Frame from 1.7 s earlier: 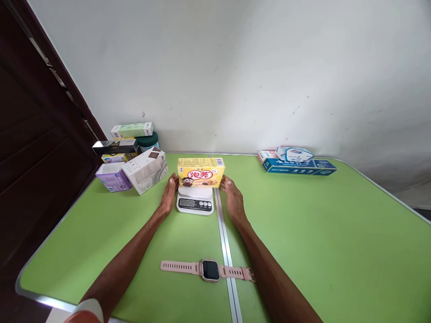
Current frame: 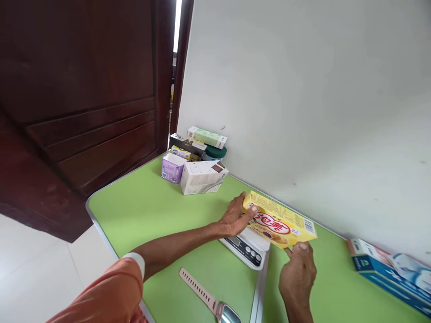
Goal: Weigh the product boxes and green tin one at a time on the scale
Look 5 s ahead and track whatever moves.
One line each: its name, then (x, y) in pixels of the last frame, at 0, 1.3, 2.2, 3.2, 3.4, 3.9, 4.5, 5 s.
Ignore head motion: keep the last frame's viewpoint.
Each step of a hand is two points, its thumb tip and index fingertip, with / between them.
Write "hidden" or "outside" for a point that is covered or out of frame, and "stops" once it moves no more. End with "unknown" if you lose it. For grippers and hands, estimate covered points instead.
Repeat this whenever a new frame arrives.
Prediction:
yellow snack box: (278, 222) (166, 174) (159, 169) stops
white and blue soap box: (413, 272) (413, 272) (413, 272) (418, 271) (408, 274) (381, 300) (409, 316) (289, 226)
blue toothpaste box: (394, 283) (394, 283) (394, 283) (395, 281) (393, 288) outside outside outside
pink toothpaste box: (374, 253) (374, 253) (374, 253) (369, 245) (368, 253) outside outside outside
left hand: (258, 206)/(249, 193) (162, 181)/(154, 169) (258, 240)/(247, 221) (425, 305)/(383, 241) (408, 308)/(383, 252) outside/(368, 278) outside/(407, 298) (289, 239)/(281, 214)
right hand: (300, 240)/(286, 230) (171, 188)/(178, 179) (262, 242)/(256, 225) outside outside outside outside (291, 240)/(297, 224)

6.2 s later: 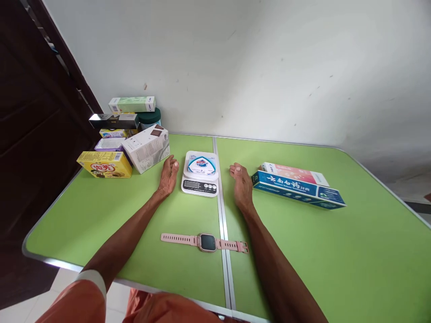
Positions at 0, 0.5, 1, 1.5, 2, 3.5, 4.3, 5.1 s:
white and blue soap box: (201, 165) (201, 165) (201, 165) (201, 164) (204, 163) (101, 146) stops
blue toothpaste box: (298, 190) (298, 190) (298, 190) (298, 190) (298, 190) (298, 190) (294, 185) (279, 191)
left hand: (176, 159)/(174, 153) (179, 162)/(177, 157) (185, 165)/(178, 156) (202, 171)/(187, 146) (203, 174)/(203, 157) (109, 147)/(98, 133) (273, 192)/(266, 161) (242, 193)/(245, 169)

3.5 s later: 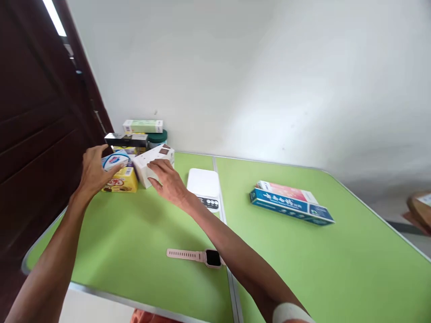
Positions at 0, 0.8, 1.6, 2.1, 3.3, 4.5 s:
blue toothpaste box: (291, 206) (290, 205) (278, 211) (205, 175) (209, 177) (212, 179)
left hand: (124, 163)/(115, 151) (272, 211)/(262, 182) (244, 212)/(245, 189) (187, 180)/(179, 163) (179, 174)/(175, 166) (186, 175)/(183, 169)
right hand: (147, 177)/(139, 165) (339, 215)/(343, 215) (307, 220)/(313, 217) (229, 178)/(232, 173) (243, 182)/(232, 178) (237, 183)/(233, 175)

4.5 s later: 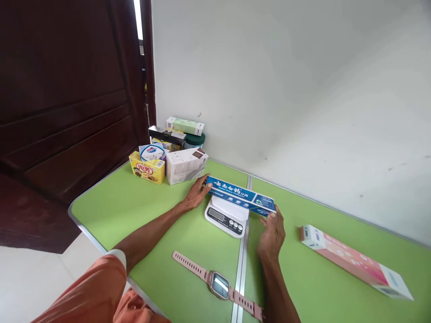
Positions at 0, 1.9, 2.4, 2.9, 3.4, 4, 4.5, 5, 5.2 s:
blue toothpaste box: (240, 196) (135, 177) (140, 181) stops
pink toothpaste box: (354, 261) (354, 261) (354, 261) (354, 255) (322, 232) (237, 195) stops
left hand: (213, 182)/(211, 175) (121, 170)/(117, 163) (227, 211)/(222, 194) (331, 255)/(319, 218) (301, 228)/(294, 207) (225, 192)/(218, 174) (209, 180)/(210, 175) stops
right hand: (273, 211)/(269, 201) (145, 192)/(158, 182) (230, 213)/(232, 196) outside/(426, 290) (384, 260)/(363, 247) (269, 210)/(266, 202) (273, 213)/(264, 204) (271, 213)/(261, 204) (272, 213)/(259, 204)

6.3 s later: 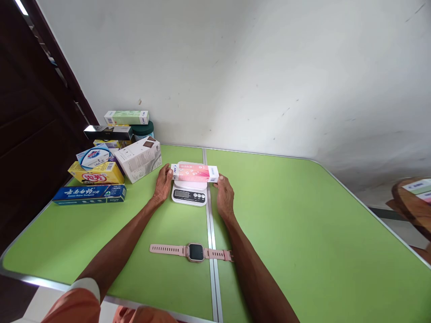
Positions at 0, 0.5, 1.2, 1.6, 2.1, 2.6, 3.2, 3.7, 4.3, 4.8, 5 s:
pink toothpaste box: (195, 172) (194, 173) (199, 174) (168, 179) (93, 188) (101, 190) (88, 190) stops
large white box with brown pictures: (139, 159) (139, 159) (139, 159) (139, 159) (139, 159) (139, 159) (145, 157) (144, 156) (196, 161) stops
left hand: (171, 167)/(170, 164) (171, 168)/(171, 165) (179, 170)/(176, 165) (130, 186)/(136, 169) (45, 193)/(63, 183) (59, 191)/(63, 179) (141, 166)/(135, 143) (142, 159)/(137, 147) (193, 164)/(192, 151) (173, 155)/(167, 135) (170, 170)/(166, 154)
right hand: (222, 176)/(212, 175) (222, 176)/(212, 175) (218, 177)/(217, 171) (191, 181)/(192, 168) (104, 190)/(113, 177) (116, 196)/(125, 182) (153, 140)/(162, 137) (152, 135)/(152, 141) (219, 149)/(215, 145) unknown

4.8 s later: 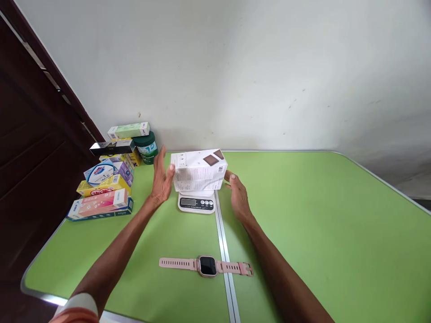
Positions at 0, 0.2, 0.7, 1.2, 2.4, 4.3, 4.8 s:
large white box with brown pictures: (198, 170) (198, 170) (198, 170) (198, 170) (198, 172) (285, 154) (285, 154)
left hand: (172, 165)/(167, 145) (173, 181)/(169, 163) (169, 180)/(169, 168) (168, 179)/(170, 169) (182, 178)/(173, 163) (292, 186)/(273, 170) (180, 218)/(180, 206)

